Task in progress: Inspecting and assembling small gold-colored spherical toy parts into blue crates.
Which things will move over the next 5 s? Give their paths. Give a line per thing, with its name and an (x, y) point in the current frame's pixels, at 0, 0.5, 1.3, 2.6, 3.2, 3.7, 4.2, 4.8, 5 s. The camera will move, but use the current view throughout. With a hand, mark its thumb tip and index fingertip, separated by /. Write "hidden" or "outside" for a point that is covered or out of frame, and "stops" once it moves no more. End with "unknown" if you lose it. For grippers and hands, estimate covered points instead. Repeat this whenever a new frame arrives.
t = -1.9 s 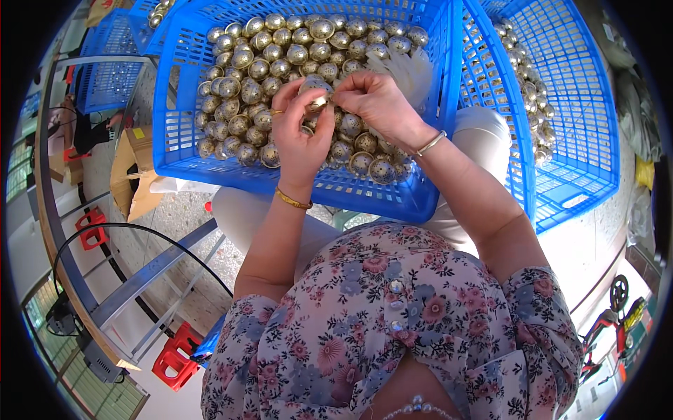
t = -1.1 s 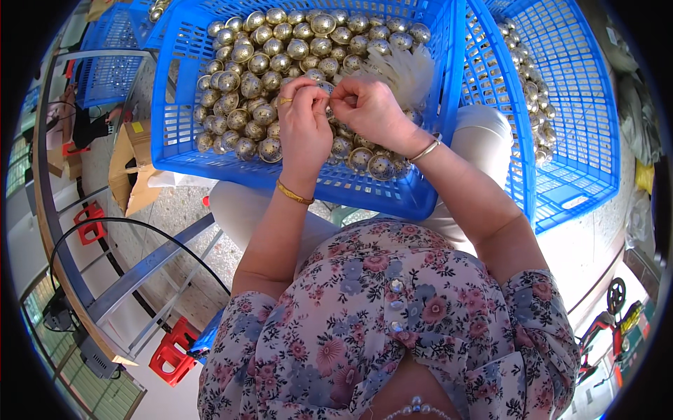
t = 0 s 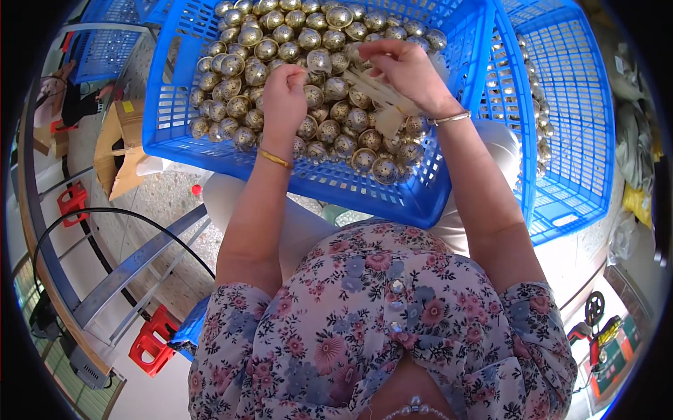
gold perforated ball ornament: hidden hidden hidden (352, 71) (342, 81) (344, 83) (346, 97) (347, 119) (348, 123)
sheer cream ribbon strip: (354, 52) (326, 92) (352, 103) (369, 80) (356, 88) (351, 89) (352, 87) (339, 107) (336, 106)
left hand: (300, 74)/(298, 73) (324, 84)/(322, 84) (346, 104)/(347, 110) (361, 88)/(352, 51) (346, 94)/(343, 61) (342, 96)/(347, 63) (345, 98)/(346, 92) (328, 105)/(327, 105) (332, 97)/(332, 89)
right hand: (372, 60)/(361, 52) (333, 90)/(328, 92) (365, 112)/(362, 111) (371, 78)/(368, 81) (358, 92)/(357, 94) (355, 94)/(355, 97) (355, 100)/(358, 102) (353, 108)/(352, 106) (348, 114)/(348, 116)

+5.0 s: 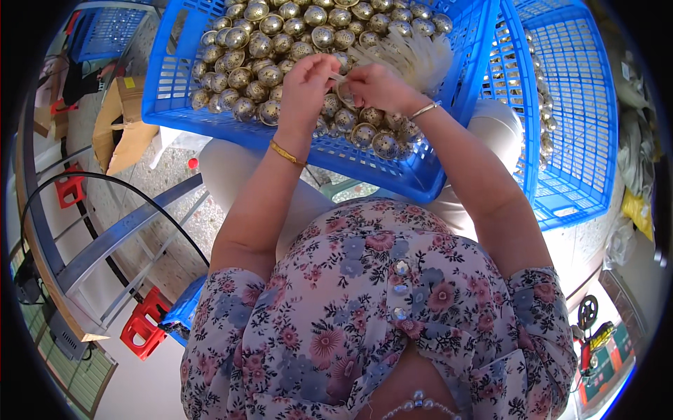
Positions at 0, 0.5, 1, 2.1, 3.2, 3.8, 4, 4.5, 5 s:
gold perforated ball ornament: (349, 94) (355, 100) (364, 96) (357, 102) (343, 101) (339, 100) (341, 101) stops
sheer cream ribbon strip: (338, 78) (343, 47) (359, 50) (366, 52) (364, 55) (359, 58) (361, 63) (363, 67) (361, 61)
left hand: (334, 67)/(334, 60) (354, 81)/(343, 54) (353, 83)/(356, 78) (360, 69)/(365, 69) (356, 72)/(357, 68) (347, 71)/(346, 72) stops
right hand: (349, 87)/(349, 89) (341, 67)/(337, 70) (354, 61)/(350, 68) (372, 47)/(357, 45) (379, 56)/(383, 51) (384, 75)/(386, 53) (376, 71)/(382, 62) (380, 65)/(385, 58) (370, 71)/(368, 66)

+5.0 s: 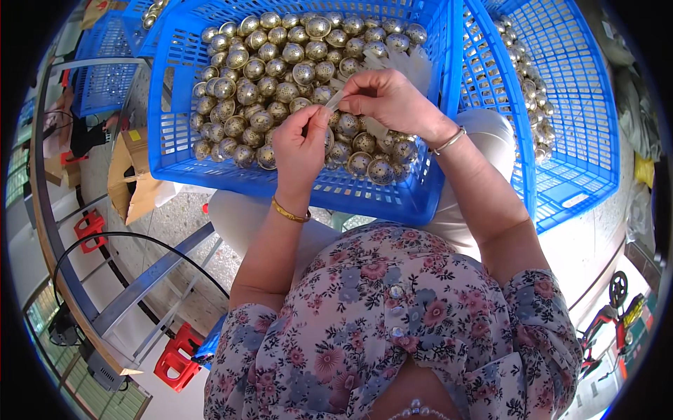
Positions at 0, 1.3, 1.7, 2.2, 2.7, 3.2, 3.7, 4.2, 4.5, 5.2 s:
gold perforated ball ornament: (325, 140) (325, 140) (325, 141) (329, 141) (317, 90) (333, 117) (372, 138) (363, 112) (352, 119) (350, 111)
sheer cream ribbon strip: (334, 101) (338, 106) (330, 109) (338, 105) (330, 105) (326, 122) (327, 117) (328, 108) (324, 106) (324, 97)
left hand: (327, 111)/(326, 113) (327, 111)/(326, 109) (328, 111)/(325, 110) (338, 115)/(337, 109) (313, 100)/(319, 94) (329, 118)/(328, 107) (328, 114)/(334, 104) (324, 108)/(327, 95) (319, 106)/(320, 96) (321, 100)/(327, 92)
right hand: (345, 110)/(342, 104) (351, 101)/(345, 86) (343, 112)/(338, 101) (350, 100)/(351, 100) (337, 114)/(338, 109) (340, 127)/(355, 106) (345, 123)/(356, 102) (346, 106)/(347, 98) (342, 111)/(340, 102) (337, 105)/(332, 100)

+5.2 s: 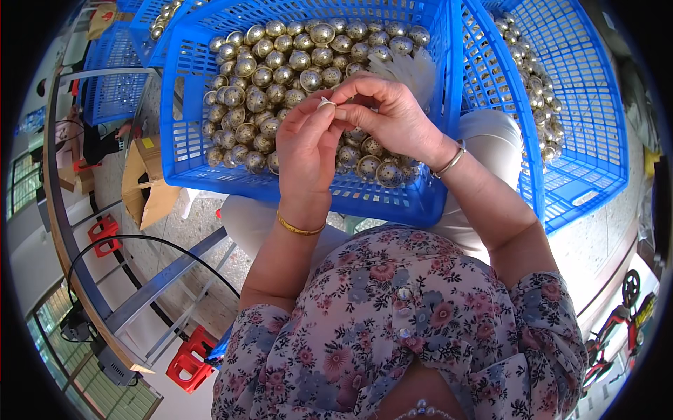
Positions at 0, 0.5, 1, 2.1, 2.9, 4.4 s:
gold perforated ball ornament: (352, 115) (349, 111) (356, 128) (357, 151) (349, 132) (379, 116)
sheer cream ribbon strip: (327, 103) (333, 102) (339, 103) (340, 106) (334, 106) (345, 112)
left hand: (324, 106)/(330, 98) (327, 108)/(330, 100) (335, 108)/(332, 100) (332, 109)/(329, 102) (327, 109)/(323, 105) (326, 120)/(329, 122)
right hand: (340, 110)/(334, 105) (345, 108)/(341, 105) (347, 111)/(343, 109) (347, 105)/(339, 111) (342, 117)/(335, 114) (371, 107)/(367, 106)

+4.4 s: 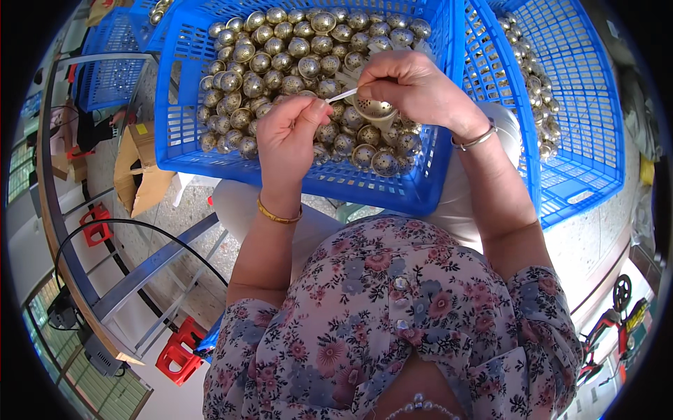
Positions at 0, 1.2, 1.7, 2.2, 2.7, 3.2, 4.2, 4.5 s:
sheer cream ribbon strip: hidden hidden hidden hidden (357, 62) (338, 81) (327, 93) (327, 97)
left hand: (322, 102)/(325, 106) (323, 105)/(327, 106) (325, 101)/(329, 101) (332, 97)/(336, 98) (334, 97)/(334, 93) (343, 92)/(331, 84) (321, 96)/(322, 91) (318, 97)/(322, 93)
right hand: (368, 92)/(364, 91) (382, 73)/(379, 69) (392, 87)/(387, 84) (385, 92)/(387, 87) (361, 64)/(364, 66) (343, 75)/(340, 81) (337, 98)/(333, 95) (339, 98)/(331, 92)

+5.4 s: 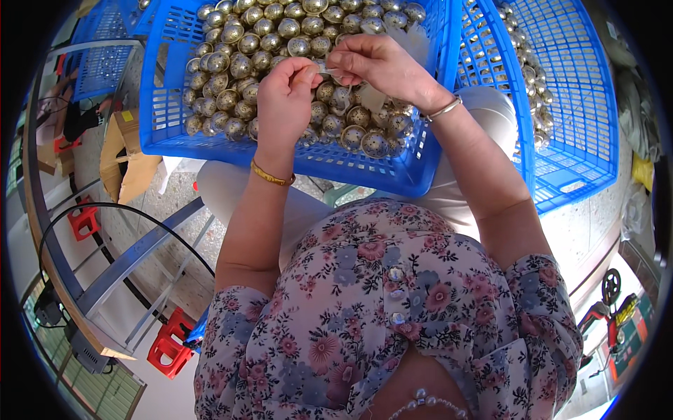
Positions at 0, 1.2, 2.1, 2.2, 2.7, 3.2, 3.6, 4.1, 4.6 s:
gold perforated ball ornament: (374, 144) (377, 146) (299, 68) (297, 68) (307, 70) (306, 60) (303, 61) (323, 90) (331, 100)
sheer cream ribbon strip: (327, 69) (361, 46) (333, 62) (330, 62) (329, 68) (327, 67) (321, 69) (313, 79) (312, 61)
left hand: (312, 67)/(316, 66) (378, 157)/(374, 140) (274, 69)/(302, 54) (276, 67)/(299, 52) (295, 72)/(298, 50) (317, 77)/(312, 60) (316, 74)/(315, 69) (297, 78)/(294, 75) (327, 84)/(311, 54)
right hand: (334, 58)/(328, 64) (365, 44)/(360, 46) (341, 63)/(337, 68) (338, 63)/(335, 69) (333, 69)/(331, 72) (334, 70)/(332, 72) (330, 71)/(327, 76) (325, 81)/(322, 73) (309, 70)/(303, 78)

